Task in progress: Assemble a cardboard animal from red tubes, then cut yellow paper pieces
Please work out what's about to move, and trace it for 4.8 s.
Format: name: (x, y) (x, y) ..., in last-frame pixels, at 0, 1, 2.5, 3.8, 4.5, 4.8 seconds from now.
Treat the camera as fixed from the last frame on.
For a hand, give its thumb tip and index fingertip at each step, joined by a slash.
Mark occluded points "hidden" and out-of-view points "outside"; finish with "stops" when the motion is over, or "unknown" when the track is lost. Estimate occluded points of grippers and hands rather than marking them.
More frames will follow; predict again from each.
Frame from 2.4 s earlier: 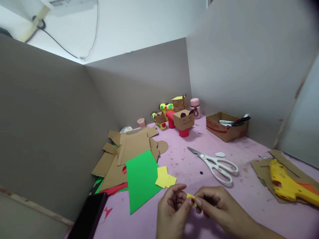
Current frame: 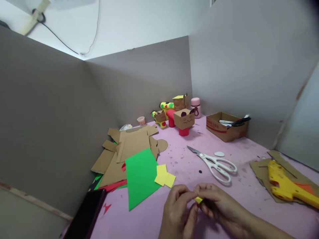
small folded yellow paper piece: (198, 199) (193, 192) (195, 194) (196, 198) (192, 195) (194, 198)
left hand: (194, 206)/(199, 198) (192, 196)/(194, 196) (181, 189)/(181, 185) (194, 202)/(195, 210) (191, 199)/(192, 206) (192, 200)/(193, 206)
right hand: (192, 194)/(198, 199) (192, 189)/(198, 199) (193, 187)/(198, 199) (194, 195)/(201, 205) (193, 198)/(195, 206) (194, 194)/(198, 209)

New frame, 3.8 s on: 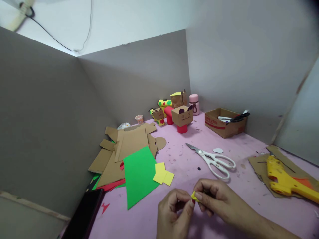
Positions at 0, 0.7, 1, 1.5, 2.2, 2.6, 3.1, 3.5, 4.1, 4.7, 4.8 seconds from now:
left hand: (193, 200)/(193, 208) (189, 198)/(190, 204) (190, 199)/(192, 204) (190, 197)/(191, 204) (189, 198)/(193, 204) (189, 196)/(193, 208) (189, 194)/(190, 207) (188, 193)/(191, 206) (189, 192)/(191, 202) (185, 190)/(188, 208) (180, 188)/(188, 205)

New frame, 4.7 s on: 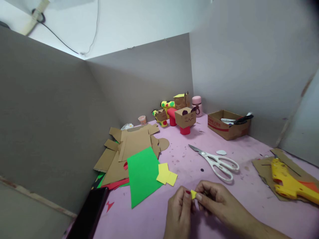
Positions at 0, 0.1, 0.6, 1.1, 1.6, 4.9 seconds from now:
small folded yellow paper piece: (193, 195) (195, 192) (195, 192) (192, 192) (193, 193) (186, 184)
white-handled scissors: (213, 160) (213, 160) (213, 160) (213, 160) (213, 160) (206, 155)
left hand: (189, 189)/(192, 207) (184, 188)/(192, 205) (192, 196)/(196, 211) (190, 193)/(194, 207) (192, 192)/(191, 208) (186, 185)/(185, 193)
right hand: (193, 191)/(198, 203) (194, 190)/(199, 200) (193, 194)/(198, 203) (194, 191)/(198, 202) (193, 195)/(198, 204) (215, 165)/(212, 162)

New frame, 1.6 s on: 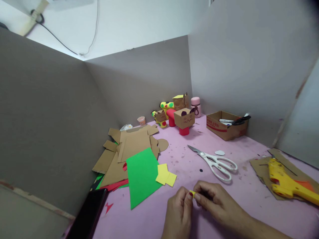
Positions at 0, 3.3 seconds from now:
small folded yellow paper piece: (192, 193) (185, 184)
white-handled scissors: (211, 160) (205, 156)
left hand: (191, 192)/(190, 208) (185, 185)/(184, 193)
right hand: (192, 195)/(197, 204) (214, 165)/(211, 162)

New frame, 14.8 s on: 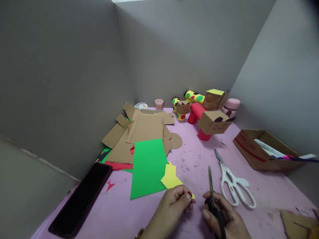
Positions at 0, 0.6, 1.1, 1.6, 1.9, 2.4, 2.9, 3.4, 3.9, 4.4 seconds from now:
small folded yellow paper piece: (193, 197) (207, 207) (208, 212) (192, 195) stops
black-handled scissors: (212, 198) (222, 198) (221, 198) (205, 214) (203, 216) (204, 216) (204, 212) (201, 211) stops
left hand: (193, 193)/(193, 204) (201, 199)/(204, 212) (205, 214)/(204, 220) (195, 198)/(191, 201) (193, 198)/(189, 201) (192, 199)/(188, 201) (196, 195)/(191, 199) (193, 194)/(188, 197) (192, 196)/(188, 197) (194, 196)/(189, 199)
right hand: (202, 208)/(204, 198) (206, 206)/(210, 193) (207, 206)/(210, 194) (198, 230)/(192, 214) (198, 233)/(190, 216) (199, 230)/(192, 218) (199, 227)/(192, 209) (199, 223)/(192, 203) (195, 231)/(189, 210) (196, 229)/(191, 209)

